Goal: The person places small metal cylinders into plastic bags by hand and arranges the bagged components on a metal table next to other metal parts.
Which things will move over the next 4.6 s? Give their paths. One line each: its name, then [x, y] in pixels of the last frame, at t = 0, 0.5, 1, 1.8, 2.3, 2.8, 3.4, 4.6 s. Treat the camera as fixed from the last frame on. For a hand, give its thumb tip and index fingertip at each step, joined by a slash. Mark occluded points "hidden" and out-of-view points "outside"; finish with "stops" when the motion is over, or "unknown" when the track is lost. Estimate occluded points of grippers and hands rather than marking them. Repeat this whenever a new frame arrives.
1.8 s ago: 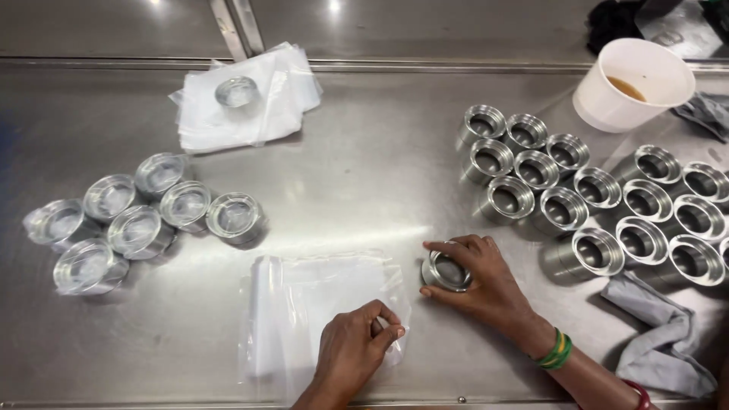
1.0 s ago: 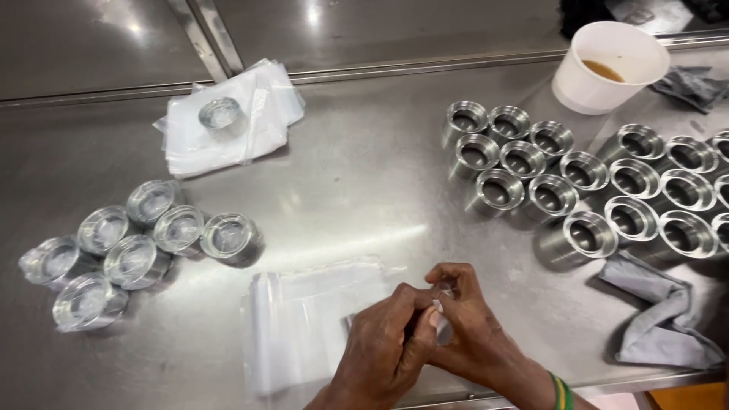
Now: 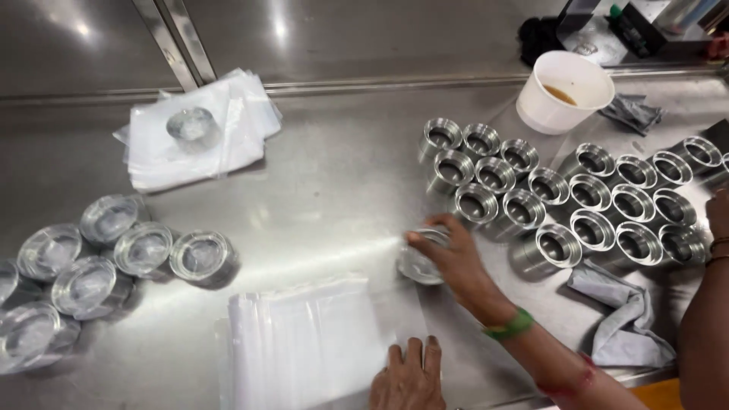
metal cylinder: [424, 256] [313, 229] stops
metal cylinder: [521, 211] [521, 211] [482, 293] [390, 329] [425, 320] [371, 216] [337, 178] [337, 178]
metal cylinder: [475, 205] [475, 205] [475, 205] [475, 205] [475, 205] [475, 205] [450, 346] [408, 316]
clear plastic bag: [424, 256] [313, 229] stops
clear plastic bag: hidden [372, 319] [374, 311] [389, 331] [427, 329] [371, 215] [337, 178] [337, 178]
clear plastic bag: hidden hidden hidden hidden hidden hidden [371, 331] [415, 338]
left hand: [432, 383]/[426, 343] [403, 358]/[390, 358] [413, 324]/[405, 335] [451, 342]/[443, 340] [432, 345]/[411, 308] outside/[362, 376] [408, 351]/[392, 355] [394, 343]/[384, 318]
right hand: [412, 238]/[422, 226] [419, 201]/[457, 154] [451, 312]/[465, 255] [418, 352]/[411, 306] [446, 364]/[435, 331] [362, 198]/[376, 194] [421, 378]/[418, 322] [421, 358]/[417, 350]

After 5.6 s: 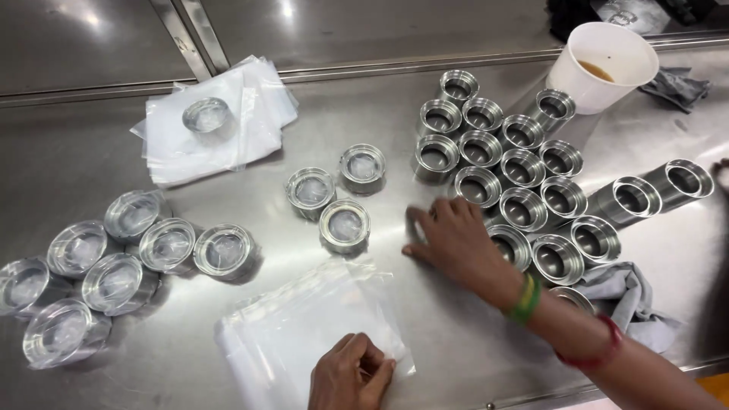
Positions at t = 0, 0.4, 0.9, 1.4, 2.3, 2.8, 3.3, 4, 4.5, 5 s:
metal cylinder: [447, 231] [477, 323] [423, 324] [417, 314] [438, 264] [405, 213] stops
metal cylinder: [569, 301] [569, 301] [569, 301] [569, 301] [569, 301] [564, 313] [470, 342] [417, 329] [453, 314] [448, 295]
clear plastic bag: [347, 325] [357, 320] [385, 318] [446, 314] [438, 264] [405, 213] stops
clear plastic bag: hidden hidden hidden hidden hidden [379, 317] [392, 323] [430, 332] [456, 326] [447, 295]
left hand: [383, 359]/[379, 359] [405, 359]/[392, 354] [394, 337]/[385, 351] [417, 354]/[400, 296] [405, 402]/[404, 355] [424, 340]/[413, 339] [407, 343]/[401, 347] [477, 343]/[472, 340] [452, 343]/[431, 305] [437, 376]/[419, 328]
right hand: [403, 253]/[411, 215] [447, 364]/[444, 292] [423, 314]/[427, 298] [441, 341]/[438, 323] [422, 245]/[425, 234] [524, 338]/[570, 284] [452, 370]/[442, 293] [432, 357]/[435, 323] [462, 361]/[456, 328] [422, 274]/[439, 257]

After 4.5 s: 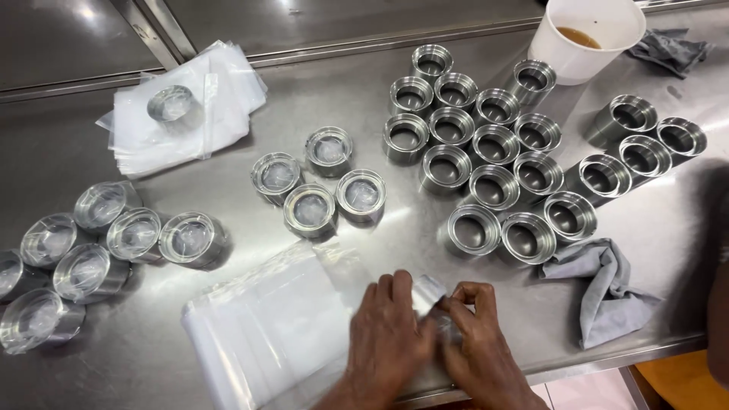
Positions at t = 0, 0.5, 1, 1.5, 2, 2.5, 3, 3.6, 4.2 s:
metal cylinder: [426, 294] [419, 273] [371, 241] stops
metal cylinder: [472, 231] [472, 231] [476, 265] [405, 333] [341, 341] [417, 308] [458, 270] [411, 206] [411, 206]
metal cylinder: [526, 238] [526, 238] [526, 238] [526, 238] [526, 238] [526, 238] [526, 238] [516, 238] [429, 338]
clear plastic bag: [431, 305] [419, 273] [371, 241] stops
clear plastic bag: hidden hidden [340, 305] [347, 322] [356, 334] [429, 328] [458, 269] [411, 206] [411, 206]
left hand: [432, 322]/[410, 285] [419, 355]/[399, 308] [383, 324]/[375, 326] [375, 342]/[370, 339] [409, 337]/[409, 348] [421, 332]/[399, 299] [368, 325]/[335, 289] [406, 369]/[385, 363] [395, 323]/[387, 333]
right hand: [445, 340]/[438, 308] [399, 254]/[419, 235] [446, 318]/[449, 258] [402, 352]/[395, 282] [383, 372]/[369, 300] [427, 346]/[424, 335] [451, 243]/[468, 226] [487, 243]/[525, 198] [406, 348]/[438, 284]

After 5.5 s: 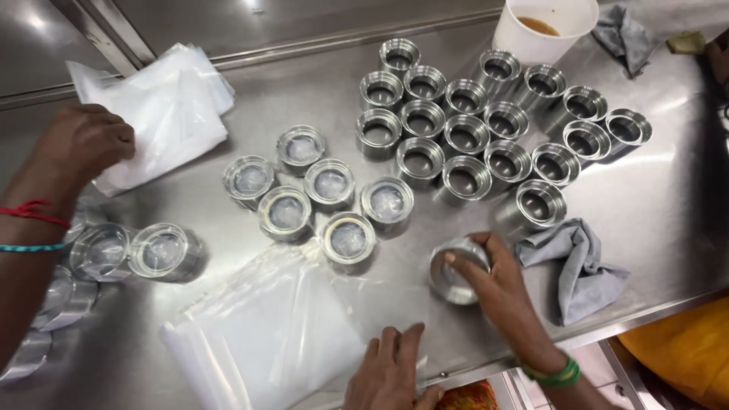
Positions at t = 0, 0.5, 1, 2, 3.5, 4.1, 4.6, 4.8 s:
metal cylinder: [458, 271] [239, 184] [226, 191] stops
metal cylinder: [465, 180] [465, 180] [451, 179] [341, 331] [278, 212] stops
metal cylinder: [419, 162] [419, 162] [419, 162] [419, 162] [419, 162] [451, 259] [393, 322] [335, 328]
clear plastic bag: [458, 271] [239, 184] [226, 191] stops
clear plastic bag: hidden [361, 319] [353, 325] [355, 339] [278, 212] stops
clear plastic bag: hidden hidden hidden hidden hidden [355, 319] [352, 329] [347, 333]
left hand: [436, 393]/[414, 326] [401, 360]/[399, 343] [397, 355]/[387, 351] [394, 334]/[386, 340] [353, 325]/[348, 309] [397, 343]/[370, 340] [373, 337]/[363, 343] [389, 334]/[388, 330]
right hand: [451, 259]/[459, 242] [248, 161]/[271, 172] [404, 179]/[430, 123] [390, 365]/[393, 287] [280, 194]/[298, 178] [419, 291]/[427, 225] [394, 320]/[409, 280] [393, 356]/[391, 286]

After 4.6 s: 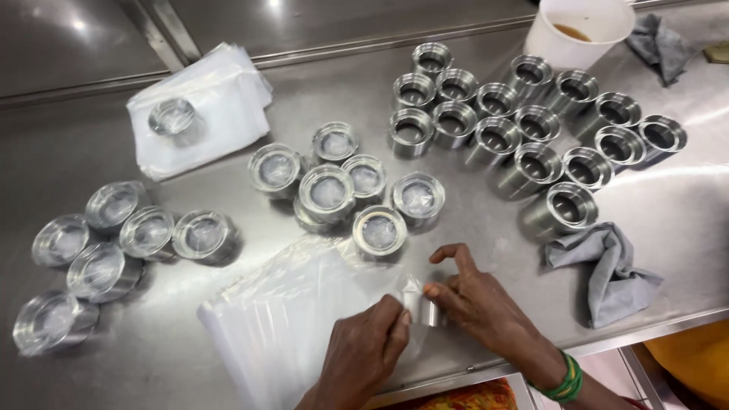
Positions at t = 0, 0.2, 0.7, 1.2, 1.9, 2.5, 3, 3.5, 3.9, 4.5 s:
metal cylinder: [423, 305] [370, 305] [433, 293] [430, 260] [317, 145] stops
metal cylinder: [411, 130] [411, 130] [411, 130] [411, 130] [401, 138] [471, 297] [357, 310] [415, 290] [452, 287] [386, 129]
clear plastic bag: [387, 305] [384, 309] [447, 311] [430, 260] [317, 145] stops
clear plastic bag: hidden hidden hidden hidden [344, 309] [381, 305] [371, 314] [432, 314] [453, 292] [385, 129]
left hand: [406, 316]/[395, 322] [422, 313]/[421, 310] [419, 318]/[412, 287] [432, 354]/[402, 293] [374, 344]/[370, 345] [414, 314]/[413, 322] [396, 310]/[392, 324] [401, 316]/[391, 287] [466, 338]/[447, 309] [395, 318]/[394, 313]
right hand: [423, 303]/[437, 268] [423, 337]/[421, 270] [443, 323]/[439, 317] [428, 254]/[436, 221] [376, 151]/[380, 134] [454, 313]/[466, 249] [400, 340]/[403, 274] [433, 319]/[424, 319] [427, 314]/[448, 268] [394, 109]/[412, 109]

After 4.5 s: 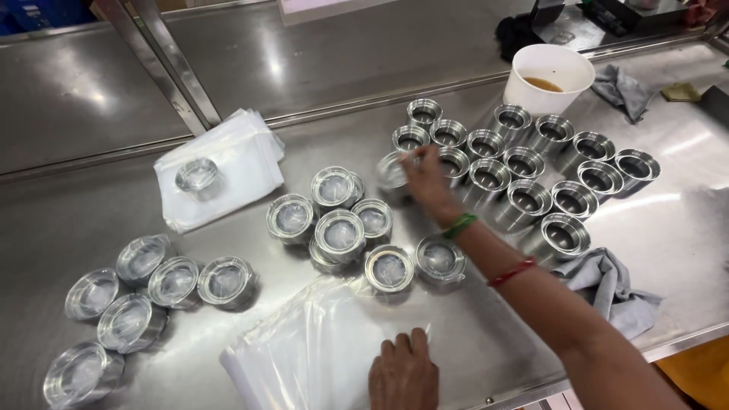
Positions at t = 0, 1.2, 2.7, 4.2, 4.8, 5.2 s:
metal cylinder: [396, 173] [388, 186] stops
metal cylinder: [560, 237] [455, 354] [474, 325] [378, 214] stops
metal cylinder: [525, 200] [525, 200] [525, 200] [456, 354] [446, 348] [460, 318]
clear plastic bag: [396, 173] [388, 186] stops
clear plastic bag: hidden [403, 356] [474, 325] [378, 214] stops
clear plastic bag: hidden hidden hidden [383, 353] [473, 346] [465, 331]
left hand: [417, 353]/[415, 348] [418, 350]/[416, 358] [460, 370]/[428, 328] [424, 340]/[421, 351] [482, 365]/[467, 340] [463, 343]/[440, 315]
right hand: [401, 155]/[416, 154] [447, 364]/[440, 305] [469, 310]/[482, 279] [451, 359]/[452, 308] [460, 358]/[452, 329] [487, 358]/[470, 333]

